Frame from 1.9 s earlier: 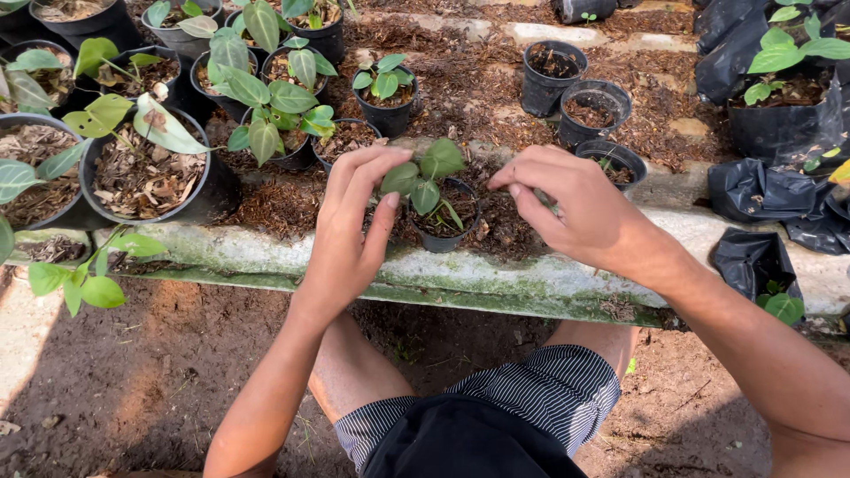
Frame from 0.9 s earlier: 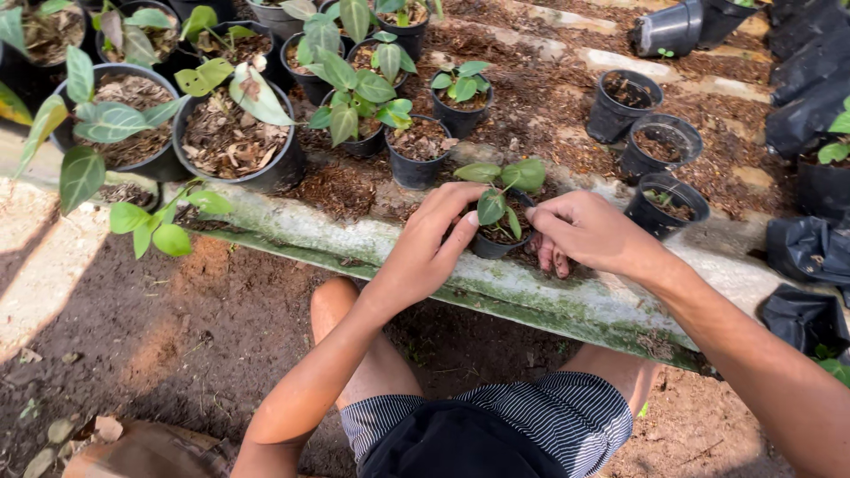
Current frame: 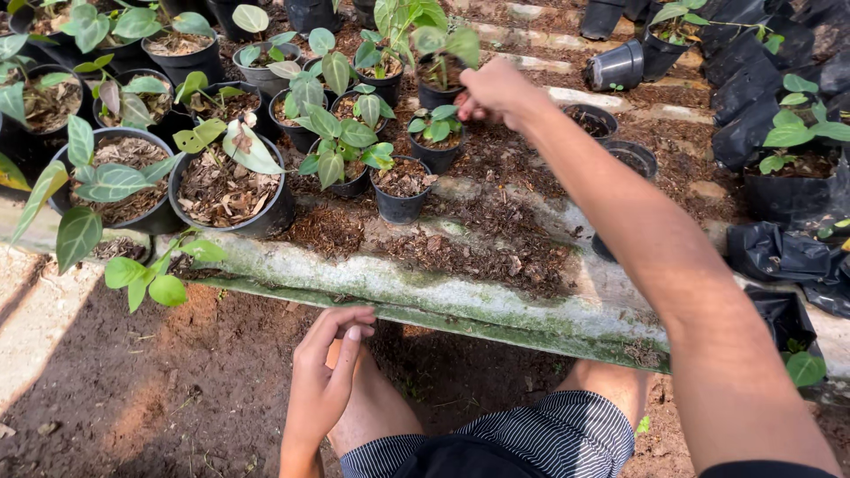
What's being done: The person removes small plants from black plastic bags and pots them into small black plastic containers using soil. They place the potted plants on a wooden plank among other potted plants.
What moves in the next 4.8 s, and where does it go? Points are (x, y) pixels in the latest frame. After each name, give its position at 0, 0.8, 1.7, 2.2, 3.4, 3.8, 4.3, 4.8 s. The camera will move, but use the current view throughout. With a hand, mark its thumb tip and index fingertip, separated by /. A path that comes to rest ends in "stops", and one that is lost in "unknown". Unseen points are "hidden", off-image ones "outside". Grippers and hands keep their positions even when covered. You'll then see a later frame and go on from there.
small black pot with bark mix: (615, 66) hidden (618, 58) (648, 145) (653, 150) (698, 143) stops
left hand: (357, 329)/(368, 312) (350, 349)/(363, 334) (372, 351)/(386, 333) (421, 349)/(438, 335) outside outside/(425, 459) (448, 404)/(452, 397) (442, 382)/(444, 367)

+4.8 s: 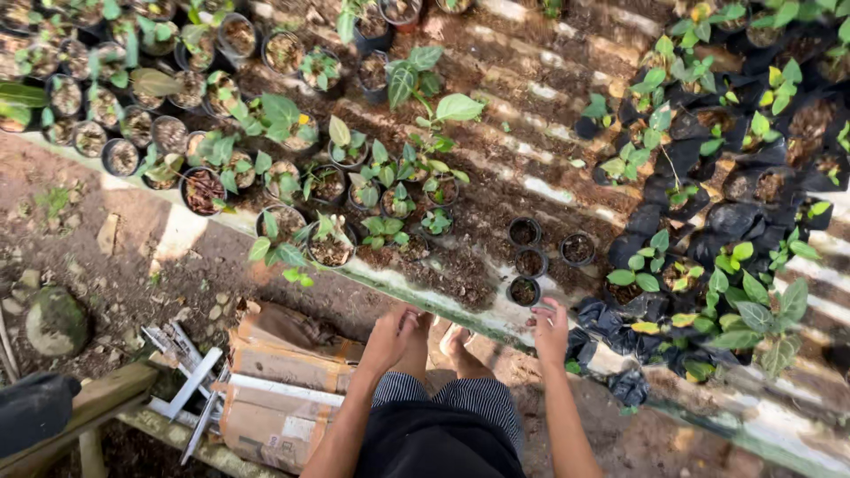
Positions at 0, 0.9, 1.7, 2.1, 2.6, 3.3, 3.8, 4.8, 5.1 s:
small round black pot with soil: (523, 291) (523, 291) (523, 291) (505, 302) (532, 300) (531, 293) (528, 299) (521, 310) (518, 310)
black plastic bag of soil: (375, 76) (373, 74) (351, 98) (478, 280) (492, 281) stops
left hand: (412, 317)/(416, 309) (389, 83)/(384, 110) (308, 130)/(302, 135) (451, 264)/(453, 258) (477, 259)/(503, 252) (472, 256)/(491, 254) (472, 257)/(487, 255) (505, 309)/(517, 298) (506, 307)/(517, 299)
right hand: (540, 310)/(544, 296) (528, 372)/(530, 365) (505, 350)/(514, 340) (500, 303)/(518, 298) (531, 289)/(542, 272) (532, 283)/(539, 271) (528, 292)/(544, 280) (497, 331)/(511, 303) (504, 344)/(515, 314)

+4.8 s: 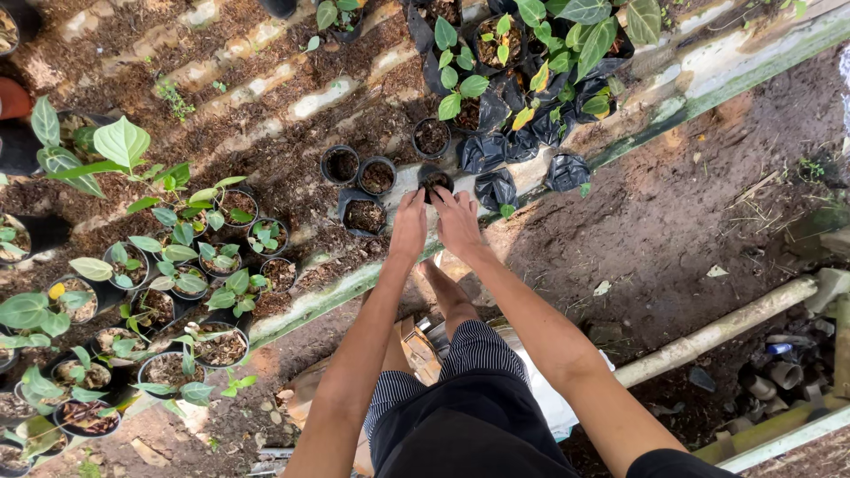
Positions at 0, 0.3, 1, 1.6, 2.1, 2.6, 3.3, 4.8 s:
small round black pot with soil: (437, 186) (435, 188) (439, 182) (439, 182) (439, 182) (439, 182) (440, 180) (456, 163)
tiny green seedling: (437, 185) (437, 185) (455, 209) (419, 205) (359, 265) (358, 257) (365, 275) (357, 284)
left hand: (426, 198)/(426, 178) (425, 197)/(427, 179) (443, 209)/(448, 203) (410, 206)/(405, 201) (365, 265)/(355, 253) (368, 257)/(358, 244) (373, 271)/(371, 263) (365, 279)/(361, 271)
right hand: (441, 218)/(428, 186) (455, 222)/(438, 192) (482, 248)/(460, 224) (466, 245)/(438, 233) (436, 227)/(430, 222) (431, 203)/(427, 195) (450, 150)/(452, 140) (419, 187)/(418, 172)

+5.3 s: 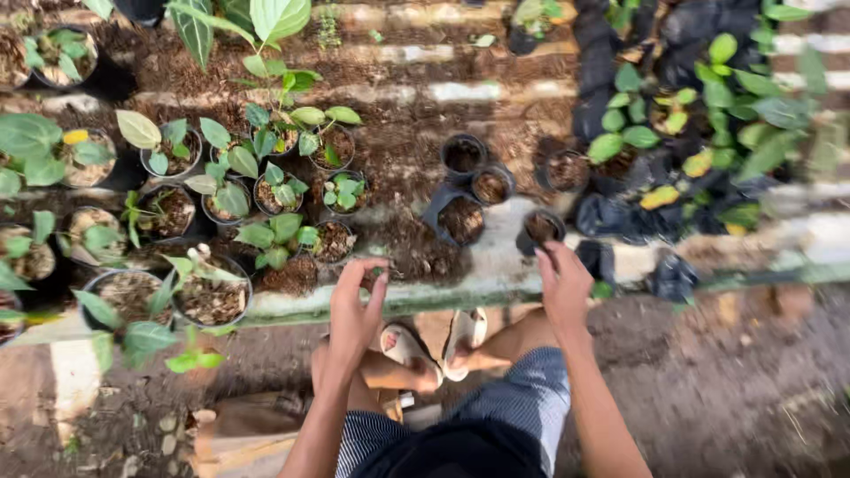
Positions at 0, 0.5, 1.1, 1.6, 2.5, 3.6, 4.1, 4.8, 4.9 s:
small round black pot with soil: (541, 231) (407, 264) (411, 271) stops
tiny green seedling: (376, 275) (384, 250) (403, 243) (397, 240) (402, 232) (408, 238) (413, 246) stops
black plastic bag of soil: (456, 216) (456, 216) (440, 219) (442, 205) (434, 250) (434, 250) (445, 201) (444, 193) (445, 191)
left hand: (383, 276)/(383, 263) (385, 260)/(374, 230) (403, 250)/(401, 224) (396, 249)/(399, 226) (397, 238)/(400, 213) (406, 245)/(410, 223) (408, 251)/(413, 229) (410, 260)/(418, 238) (410, 259)/(419, 237)
right hand: (539, 256)/(547, 246) (432, 285)/(427, 271) (466, 209)/(453, 176) (464, 196)/(442, 163) (447, 215)/(432, 196) (454, 243)/(430, 243) (470, 190)/(449, 156) (470, 176)/(450, 160) (470, 175)/(453, 161)

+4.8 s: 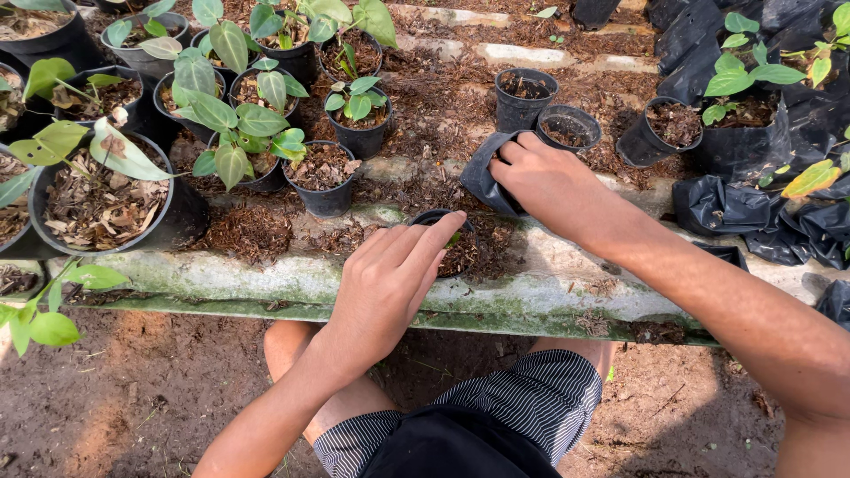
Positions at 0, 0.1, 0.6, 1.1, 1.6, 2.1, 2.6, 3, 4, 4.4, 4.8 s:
small round black pot with soil: (446, 244) (446, 244) (446, 244) (446, 244) (440, 246) (443, 247) (447, 230) (322, 233) (267, 222) stops
tiny green seedling: (453, 239) (453, 239) (451, 239) (449, 239) (449, 229) (455, 231) (462, 224) (336, 233) (255, 225) stops
black plastic bag of soil: (495, 173) (496, 172) (518, 161) stops
left hand: (439, 262)/(457, 210) (438, 260)/(459, 208) (435, 264)/(459, 210) (437, 248)/(454, 196) (430, 235)/(443, 190) (441, 229)/(449, 203) (399, 261)/(394, 233) (322, 267)/(295, 228) (181, 278)/(150, 255) (351, 309)/(355, 290) (374, 285)/(378, 268)
right hand: (521, 188)/(497, 165) (521, 185)/(500, 167) (465, 219)/(443, 192) (442, 227)/(424, 209) (502, 224)/(466, 210) (512, 240)/(474, 238) (466, 207)/(458, 204) (363, 214)/(360, 215) (703, 55)/(703, 48) (591, 218)/(581, 207) (457, 272)/(418, 248)

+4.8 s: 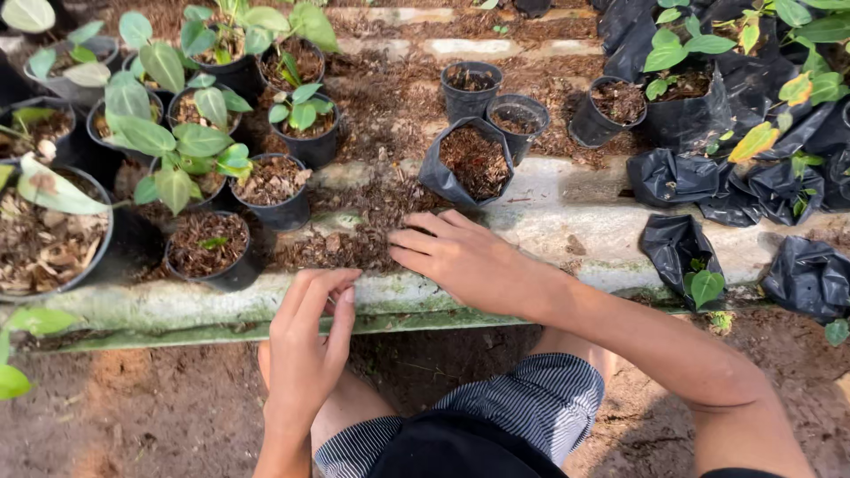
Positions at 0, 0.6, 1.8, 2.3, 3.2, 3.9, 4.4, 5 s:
black plastic bag with leafy plant: hidden hidden outside outside (228, 93) (238, 108) (249, 117) (249, 117)
left hand: (349, 292)/(351, 273) (367, 290)/(370, 274) (353, 379)/(357, 363) (217, 93)/(206, 74) (255, 135)/(248, 137) (255, 100)/(245, 87) (250, 117)/(233, 90) (197, 101)/(217, 91)
right hand: (432, 268)/(390, 248) (543, 155)/(542, 130) (558, 348)/(538, 333) (542, 319)/(534, 317) (561, 415)/(537, 389) (561, 460)/(543, 434) (510, 397)/(491, 378) (540, 415)/(517, 395)

